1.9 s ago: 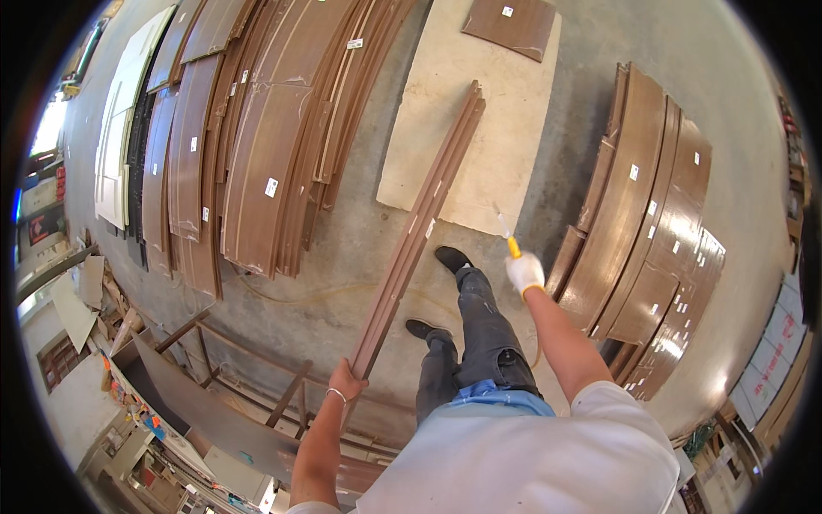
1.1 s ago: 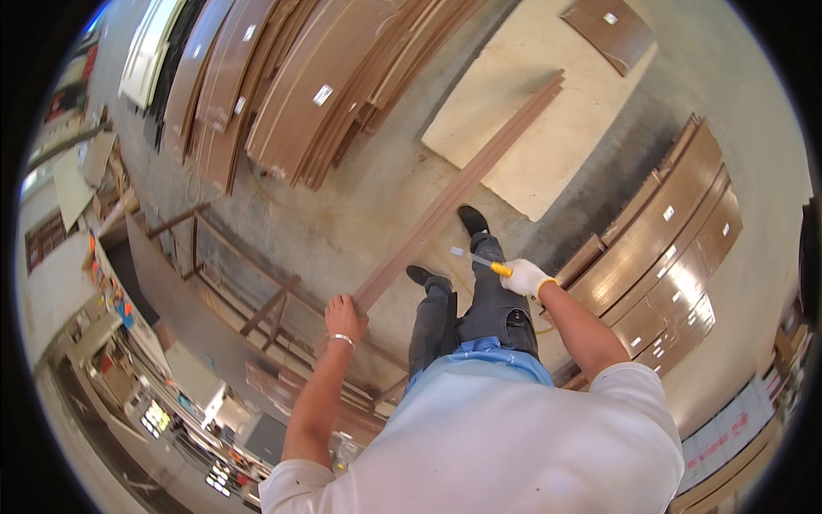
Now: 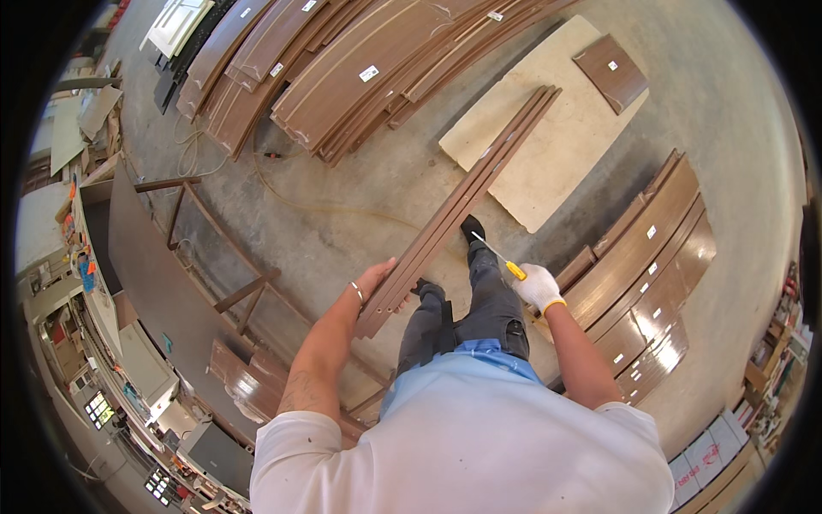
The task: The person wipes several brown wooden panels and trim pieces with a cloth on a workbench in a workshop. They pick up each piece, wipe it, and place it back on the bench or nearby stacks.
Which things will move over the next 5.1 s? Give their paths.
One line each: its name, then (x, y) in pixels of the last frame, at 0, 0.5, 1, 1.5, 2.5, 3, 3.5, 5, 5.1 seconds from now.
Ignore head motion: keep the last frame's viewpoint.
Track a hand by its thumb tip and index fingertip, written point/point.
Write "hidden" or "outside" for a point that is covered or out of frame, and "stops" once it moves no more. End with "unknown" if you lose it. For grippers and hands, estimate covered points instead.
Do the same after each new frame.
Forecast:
bundle of long brown trim strips: (467, 195) (459, 202) (458, 189) (483, 177) (477, 224) (352, 330) (268, 408) (306, 467) (306, 460)
yellow air blow gun with hose: (515, 270) (533, 244) (463, 308) (560, 201) (565, 95) (368, 123) (201, 324) (336, 378) (337, 378)
left hand: (395, 258)/(416, 283) (397, 256)/(414, 282) (404, 261)/(396, 274) (426, 288)/(414, 281) (431, 333)/(406, 321) (379, 402)/(357, 402) (381, 448)/(364, 448) (319, 466)/(317, 464) (320, 459)/(319, 458)
right hand: (513, 279)/(520, 277) (522, 260)/(526, 260) (477, 306)/(480, 302) (548, 211)/(550, 218) (567, 67)/(550, 65) (331, 88)/(323, 94) (198, 342)/(201, 315) (349, 390)/(340, 372) (351, 392)/(342, 373)

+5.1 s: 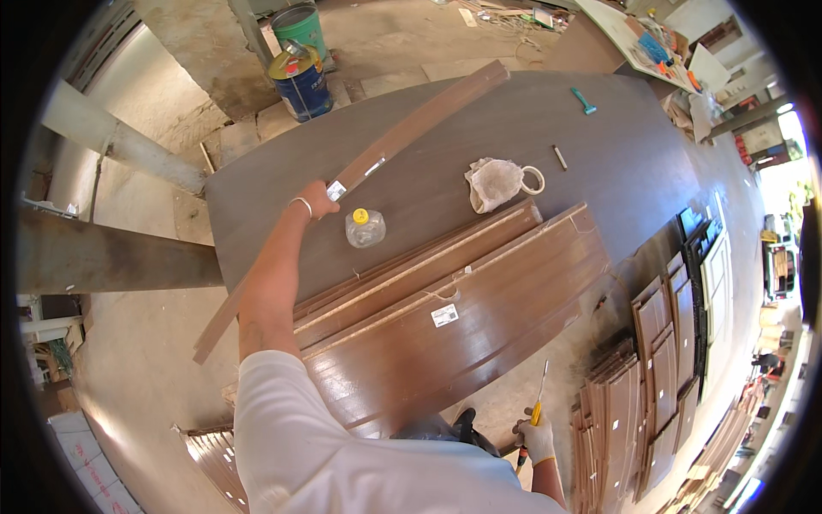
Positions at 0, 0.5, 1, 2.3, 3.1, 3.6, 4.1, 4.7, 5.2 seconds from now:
bundle of long brown trim strips: (347, 181) (368, 179) (408, 201) stops
yellow air blow gun with hose: (536, 414) (526, 431) (526, 466) outside outside outside outside outside outside
left hand: (336, 208)/(328, 193) (341, 209)/(333, 187) (285, 175)/(265, 172) (503, 513)/(500, 510) (536, 497)/(545, 489) (556, 512)/(553, 510) (543, 504)/(539, 502) outside outside/(548, 513)
right hand: (522, 427)/(528, 410) (512, 442)/(520, 429) (517, 463)/(515, 463) outside outside outside outside outside outside

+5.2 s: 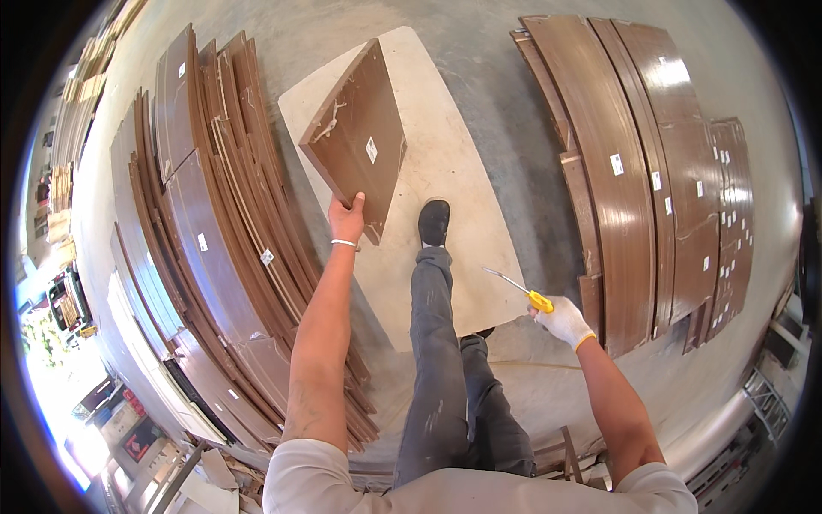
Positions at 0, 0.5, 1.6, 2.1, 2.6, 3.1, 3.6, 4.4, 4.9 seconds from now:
square brown wooden panel: (360, 141) (389, 200) (449, 209) (380, 409) (381, 467) outside outside outside outside
yellow air blow gun with hose: (541, 302) (532, 346) (548, 348) (523, 356) (511, 364) (464, 450) (509, 459) (512, 495) (478, 462)
left hand: (363, 193)/(353, 186) (358, 251)/(347, 245) (439, 239)/(426, 232) (380, 370)/(371, 368) (378, 415)/(370, 410) (429, 472)/(415, 470) (466, 510)/(461, 507) outside outside
right hand: (534, 314)/(535, 314) (527, 355)/(533, 351) (543, 357)/(552, 360) (526, 368)/(531, 367) (517, 380)/(528, 376) (469, 463)/(480, 450) (524, 458)/(528, 450) (522, 494)/(522, 485) (493, 461)/(497, 452)

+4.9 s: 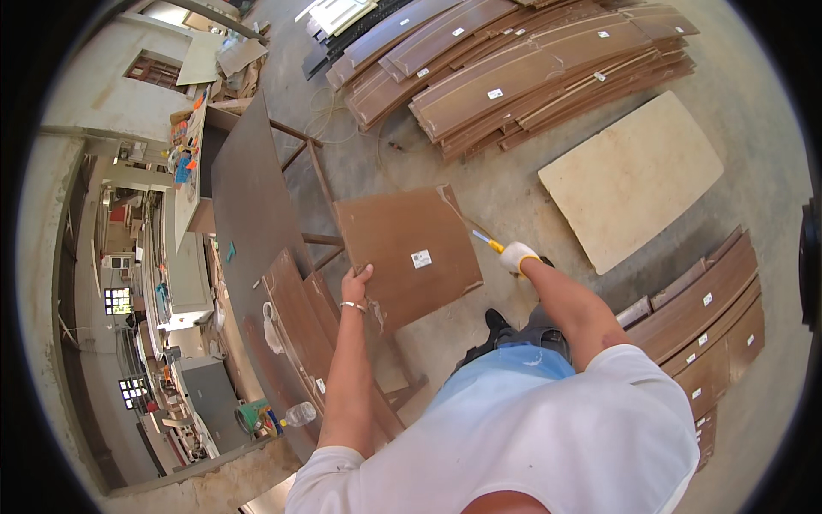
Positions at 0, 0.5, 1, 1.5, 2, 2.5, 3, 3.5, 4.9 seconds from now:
square brown wooden panel: (411, 254) (396, 256) (397, 259) (423, 248) (420, 236) (411, 218) (416, 272) (420, 251) (273, 218)
yellow air blow gun with hose: (496, 245) (481, 292) (459, 308) (488, 311) (515, 240) (478, 228) (513, 259) (515, 232) (351, 209)
left hand: (371, 264)/(369, 259) (370, 262)/(366, 259) (373, 263)/(369, 265) (403, 258)/(410, 252) (399, 250)/(411, 243) (377, 254)/(386, 244) (416, 267)/(420, 265) (419, 242)/(421, 242) (298, 234)/(302, 232)
right hand: (505, 260)/(508, 265) (492, 302)/(497, 305) (471, 316)/(478, 315) (497, 320)/(500, 317) (520, 249)/(526, 254) (480, 249)/(485, 249) (516, 264)/(519, 262) (519, 240)/(522, 241) (348, 219)/(358, 215)

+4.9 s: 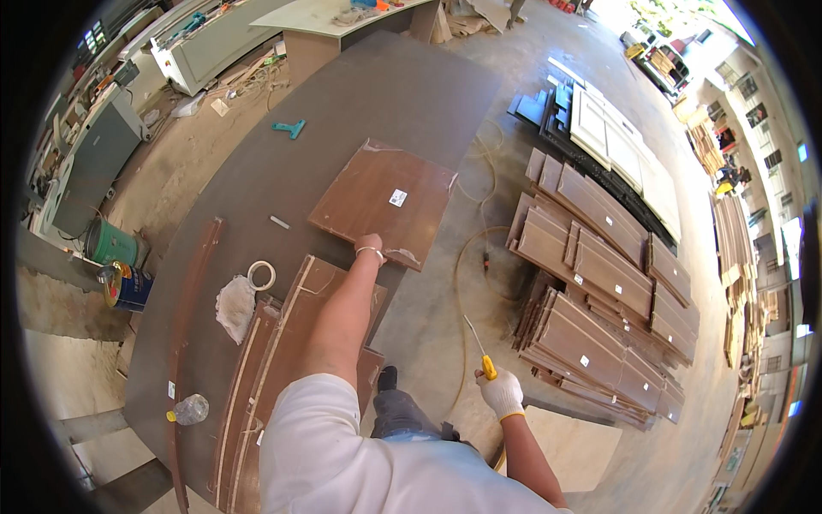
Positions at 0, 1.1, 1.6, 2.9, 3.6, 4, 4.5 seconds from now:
yellow air blow gun with hose: (488, 368) (461, 410) (488, 448) (616, 481) (554, 440) (530, 450) (476, 463)
left hand: (374, 239)/(375, 239) (436, 357)/(431, 362) (462, 400)/(462, 402) (367, 405)/(370, 406) (336, 430)/(339, 429) (337, 451)/(340, 449) (340, 450)/(344, 449)
right hand: (479, 375)/(485, 377) (465, 422)/(470, 422) (486, 459)/(484, 460) (611, 473)/(609, 474) (555, 428)/(549, 428) (525, 441)/(521, 442) (467, 454)/(463, 452)

